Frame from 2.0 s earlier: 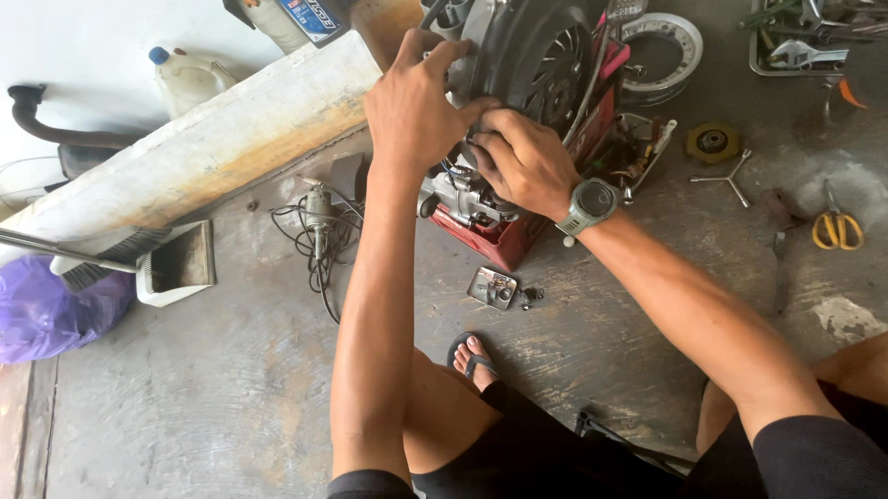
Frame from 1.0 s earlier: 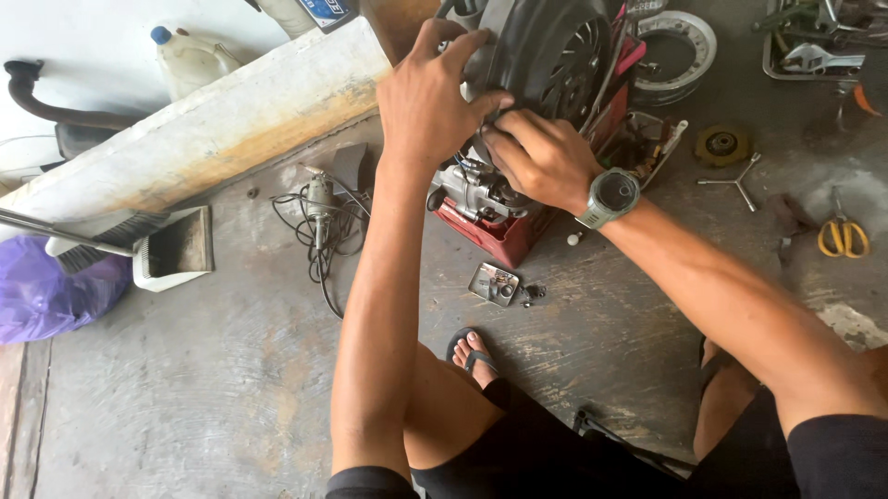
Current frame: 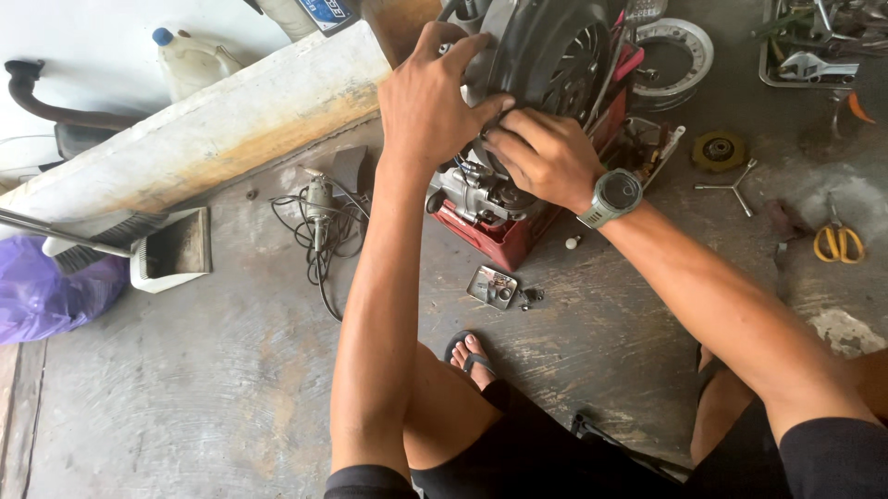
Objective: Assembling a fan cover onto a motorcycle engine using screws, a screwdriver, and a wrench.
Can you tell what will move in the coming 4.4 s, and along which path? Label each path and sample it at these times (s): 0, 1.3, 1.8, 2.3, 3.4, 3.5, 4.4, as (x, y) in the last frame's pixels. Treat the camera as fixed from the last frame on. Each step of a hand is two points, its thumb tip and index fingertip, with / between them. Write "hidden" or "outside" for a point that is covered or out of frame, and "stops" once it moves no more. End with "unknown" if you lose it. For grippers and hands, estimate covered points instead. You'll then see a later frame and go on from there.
stubby yellow and black screwdriver: hidden hidden hidden hidden (682, 113) (679, 112) (681, 218)
left hand: (514, 99)/(487, 36) (645, 214)/(642, 210) (639, 211)/(630, 189) (634, 208)/(629, 193) (647, 159)/(632, 140) (636, 152)/(635, 138) (628, 205)/(630, 192)
right hand: (490, 139)/(493, 136) (659, 186)/(656, 171) (641, 162)/(644, 162) (645, 171)/(645, 180) (703, 117)/(704, 93) (702, 123)/(698, 94) (658, 223)/(662, 205)

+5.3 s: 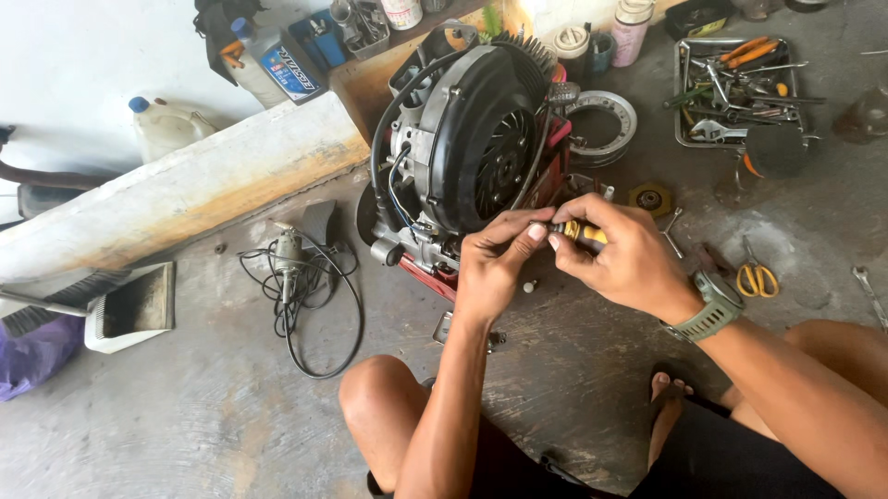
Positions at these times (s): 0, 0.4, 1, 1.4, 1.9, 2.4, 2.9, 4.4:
stubby yellow and black screwdriver: (580, 233) (577, 212) (569, 177) (507, 107) (501, 101) (496, 97) (493, 96) (500, 101)
left hand: (544, 225)/(550, 211) (529, 202)/(539, 191) (525, 169)/(524, 148) (470, 130)/(438, 80) (467, 123)/(440, 80) stops
right hand: (552, 239)/(557, 219) (548, 216)/(554, 198) (555, 204)/(558, 163) (508, 120)/(497, 93) (500, 113)/(491, 89) (487, 109)/(497, 81) (484, 108)/(500, 86) (489, 122)/(498, 81)

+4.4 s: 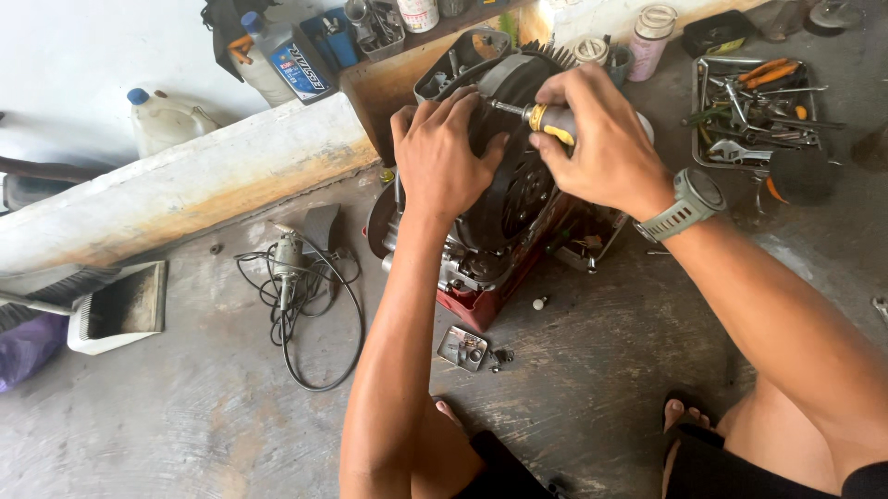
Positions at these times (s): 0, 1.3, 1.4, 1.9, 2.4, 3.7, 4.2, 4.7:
right hand: (530, 140)/(544, 96) (526, 129)/(538, 96) (527, 135)/(544, 101) (528, 121)/(537, 93) (529, 119)/(542, 102) (530, 128)/(535, 102) stops

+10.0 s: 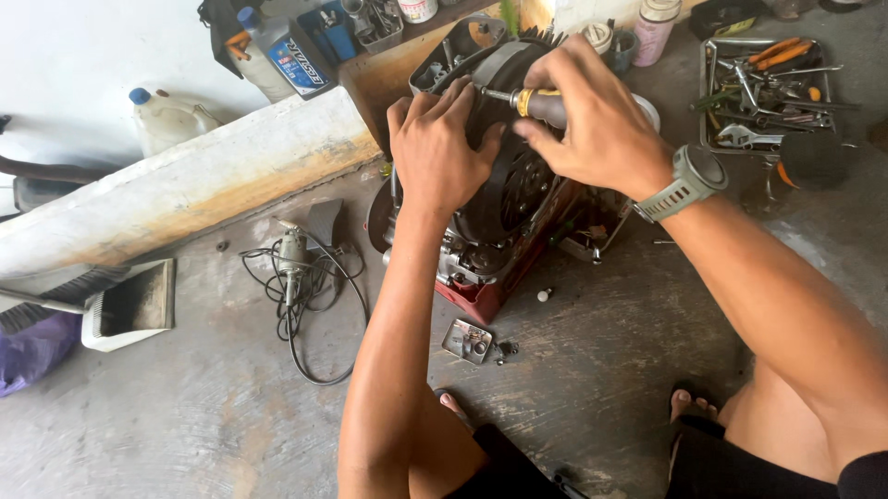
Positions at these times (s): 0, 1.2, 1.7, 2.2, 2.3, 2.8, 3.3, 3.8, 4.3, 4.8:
stubby yellow and black screwdriver: (533, 103) (528, 105) (531, 108) (528, 107) (529, 105) (532, 101) (534, 99) (536, 101) (596, 189) (635, 248)
left hand: (499, 128)/(473, 93) (502, 130)/(470, 97) (498, 130)/(467, 102) (497, 138)/(466, 101) (496, 137)/(463, 107) (494, 139)/(465, 107) (494, 138)/(466, 107) (501, 135)/(470, 97) (549, 182)/(548, 150) (580, 224)/(590, 217)
right hand: (516, 124)/(537, 85) (517, 117)/(527, 89) (515, 119)/(529, 91) (516, 118)/(530, 92) (514, 116)/(529, 91) (512, 114)/(525, 93) (514, 108)/(526, 93) (517, 114)/(526, 92) (577, 205)/(574, 167) (603, 249)/(600, 227)

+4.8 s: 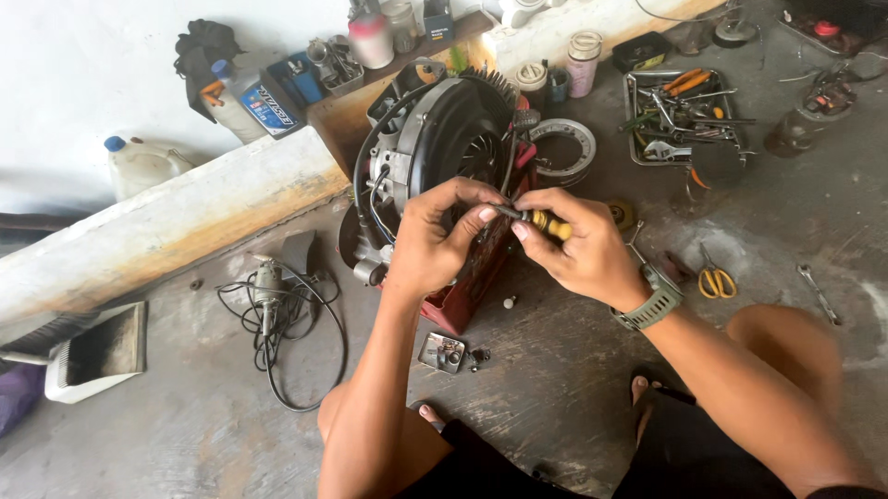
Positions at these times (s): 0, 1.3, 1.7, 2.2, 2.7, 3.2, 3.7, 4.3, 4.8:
stubby yellow and black screwdriver: (541, 220) (555, 218) (553, 219) (561, 222) (561, 225) (566, 225) (595, 232) (622, 223) (596, 185)
left hand: (498, 205)/(504, 199) (518, 206)/(523, 195) (480, 191)/(480, 181) (521, 223)/(534, 203) (514, 229)/(514, 208) (527, 232)/(524, 213) (557, 235)/(547, 231) (584, 229)/(584, 222) (570, 172)/(579, 173)
right hand: (520, 225)/(515, 209) (541, 218)/(537, 210) (546, 222)/(541, 215) (544, 224)/(549, 208) (537, 228)/(543, 212) (550, 234)/(549, 219) (587, 249)/(576, 237) (607, 236)/(602, 228) (615, 172)/(603, 169)

